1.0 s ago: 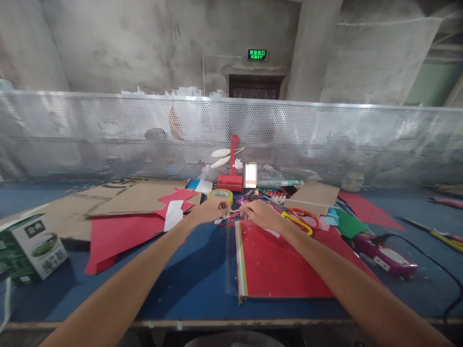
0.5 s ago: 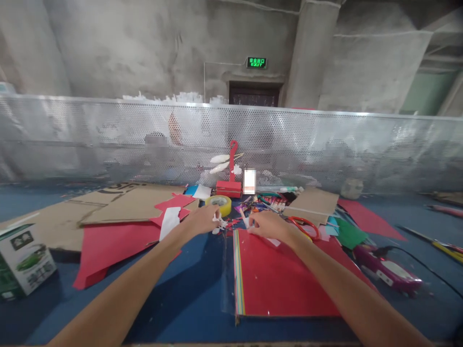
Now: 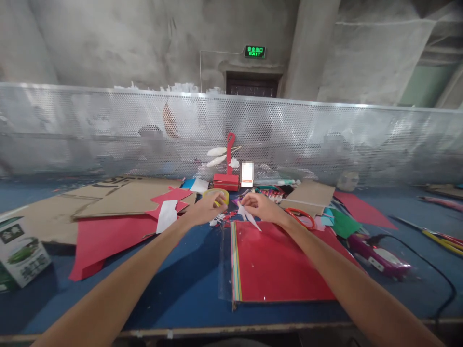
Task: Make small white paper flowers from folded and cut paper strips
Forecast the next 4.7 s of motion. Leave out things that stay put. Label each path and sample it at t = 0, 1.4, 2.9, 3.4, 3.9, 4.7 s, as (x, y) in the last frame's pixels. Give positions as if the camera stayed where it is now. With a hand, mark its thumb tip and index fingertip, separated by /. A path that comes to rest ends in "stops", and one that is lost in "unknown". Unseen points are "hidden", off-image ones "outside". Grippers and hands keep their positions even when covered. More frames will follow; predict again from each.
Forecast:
small folded white paper piece: (247, 214) (234, 215) (240, 207) (240, 208) (235, 209) (231, 215)
left hand: (227, 207)/(226, 202) (232, 215)/(230, 219) (233, 220)/(233, 215) (233, 221)/(240, 215) (235, 210)/(237, 210) (233, 207)/(235, 204)
right hand: (245, 209)/(242, 207) (235, 221)/(235, 212) (237, 206)/(238, 208) (240, 205)/(241, 207) (237, 214)/(234, 201) (232, 215)/(232, 202)

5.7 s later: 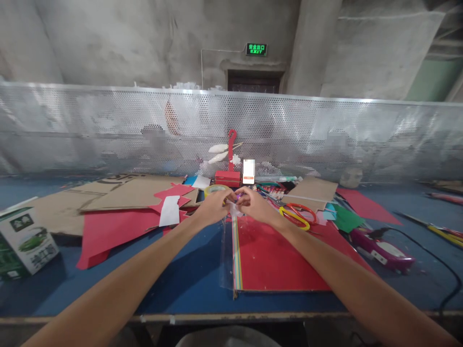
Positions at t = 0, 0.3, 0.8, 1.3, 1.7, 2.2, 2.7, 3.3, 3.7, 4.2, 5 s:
left hand: (226, 206)/(237, 202) (231, 204)/(236, 202) (231, 205)/(236, 205) (234, 204)/(235, 203) (236, 203)/(234, 203) (234, 201)/(235, 202) (233, 202)/(233, 199) (234, 202)/(233, 196) (234, 203)/(235, 197) (235, 202)/(232, 196) (226, 200)/(233, 197)
right hand: (237, 209)/(234, 197) (234, 209)/(234, 198) (236, 209)/(234, 199) (236, 206)/(236, 199) (235, 206)/(236, 198) (235, 207)/(237, 198) (236, 204)/(239, 207) (236, 205)/(240, 208) (236, 206)/(240, 202) stops

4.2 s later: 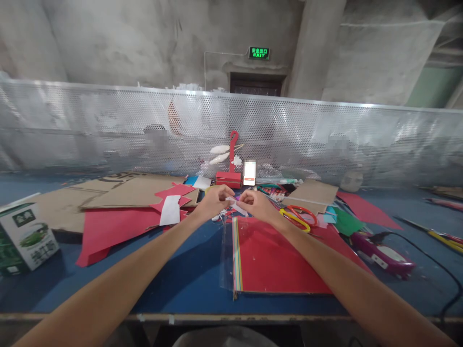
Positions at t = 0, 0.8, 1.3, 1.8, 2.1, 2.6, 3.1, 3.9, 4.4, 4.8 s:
left hand: (236, 203)/(233, 197) (227, 201)/(234, 198) (229, 205)/(235, 203) (232, 207)/(233, 207) stops
right hand: (236, 203)/(241, 205) (237, 208)/(239, 203) (237, 211)/(237, 206) (242, 209)/(238, 206) (236, 215)/(235, 209) (240, 212)/(233, 207) (234, 206)/(235, 208) stops

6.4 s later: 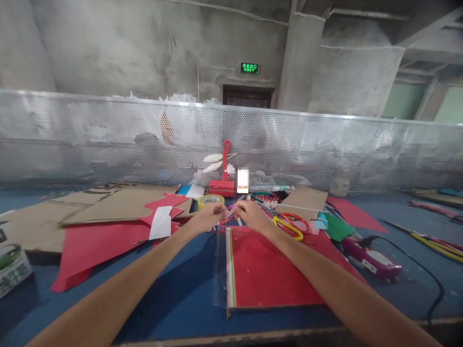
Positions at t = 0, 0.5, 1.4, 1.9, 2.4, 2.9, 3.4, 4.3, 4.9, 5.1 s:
right hand: (232, 209)/(235, 216) (230, 208)/(236, 223) (229, 210)/(238, 226) (230, 216)/(228, 216) (230, 214)/(232, 219) (233, 209)/(234, 212) (233, 203)/(239, 221) (235, 201)/(239, 212) (231, 210)/(231, 209) (230, 212)/(230, 210)

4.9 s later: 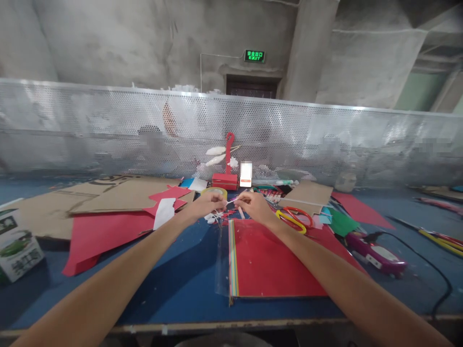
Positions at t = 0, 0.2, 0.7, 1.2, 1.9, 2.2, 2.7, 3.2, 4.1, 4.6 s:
wide white paper strip: (164, 213) (164, 213) (164, 213) (164, 213) (164, 213) (164, 215) (164, 216) (167, 216) (220, 205) (236, 197)
left hand: (230, 203)/(226, 207) (230, 204)/(226, 208) (229, 208)/(226, 209) (215, 196)/(214, 198) (205, 193)/(204, 192) (171, 203)/(173, 192) (166, 207)/(169, 201) (174, 201)/(172, 197) (225, 193)/(223, 183) (230, 199)/(225, 174)
right hand: (234, 203)/(234, 202) (233, 204)/(232, 203) (234, 202)/(236, 213) (238, 195)/(237, 208) (235, 202)/(239, 212) (234, 205)/(240, 214) (234, 208)/(240, 216) (233, 208)/(241, 217) (223, 206)/(224, 199) (236, 197)/(235, 192)

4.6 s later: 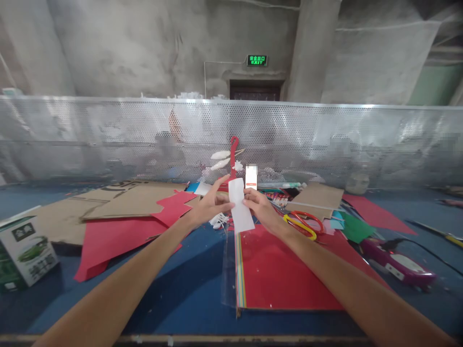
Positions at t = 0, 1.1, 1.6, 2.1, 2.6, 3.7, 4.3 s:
wide white paper strip: (239, 204) (229, 200) (217, 190) (216, 191) (214, 189) (215, 185) (220, 185)
scissors with red and yellow handles: (302, 224) (302, 224) (302, 224) (299, 222) (293, 206) (277, 207) (279, 208)
left hand: (235, 204)/(230, 178) (239, 209)/(244, 206) (230, 201)/(232, 198) (229, 201)/(232, 195) (227, 200)/(230, 193) (229, 196)/(229, 187) (234, 199)/(233, 190)
right hand: (241, 201)/(240, 196) (240, 204)/(241, 193) (282, 213)/(283, 206) (295, 227)/(291, 216) (287, 208)/(289, 203) (266, 221)/(259, 210) (263, 220)/(259, 210)

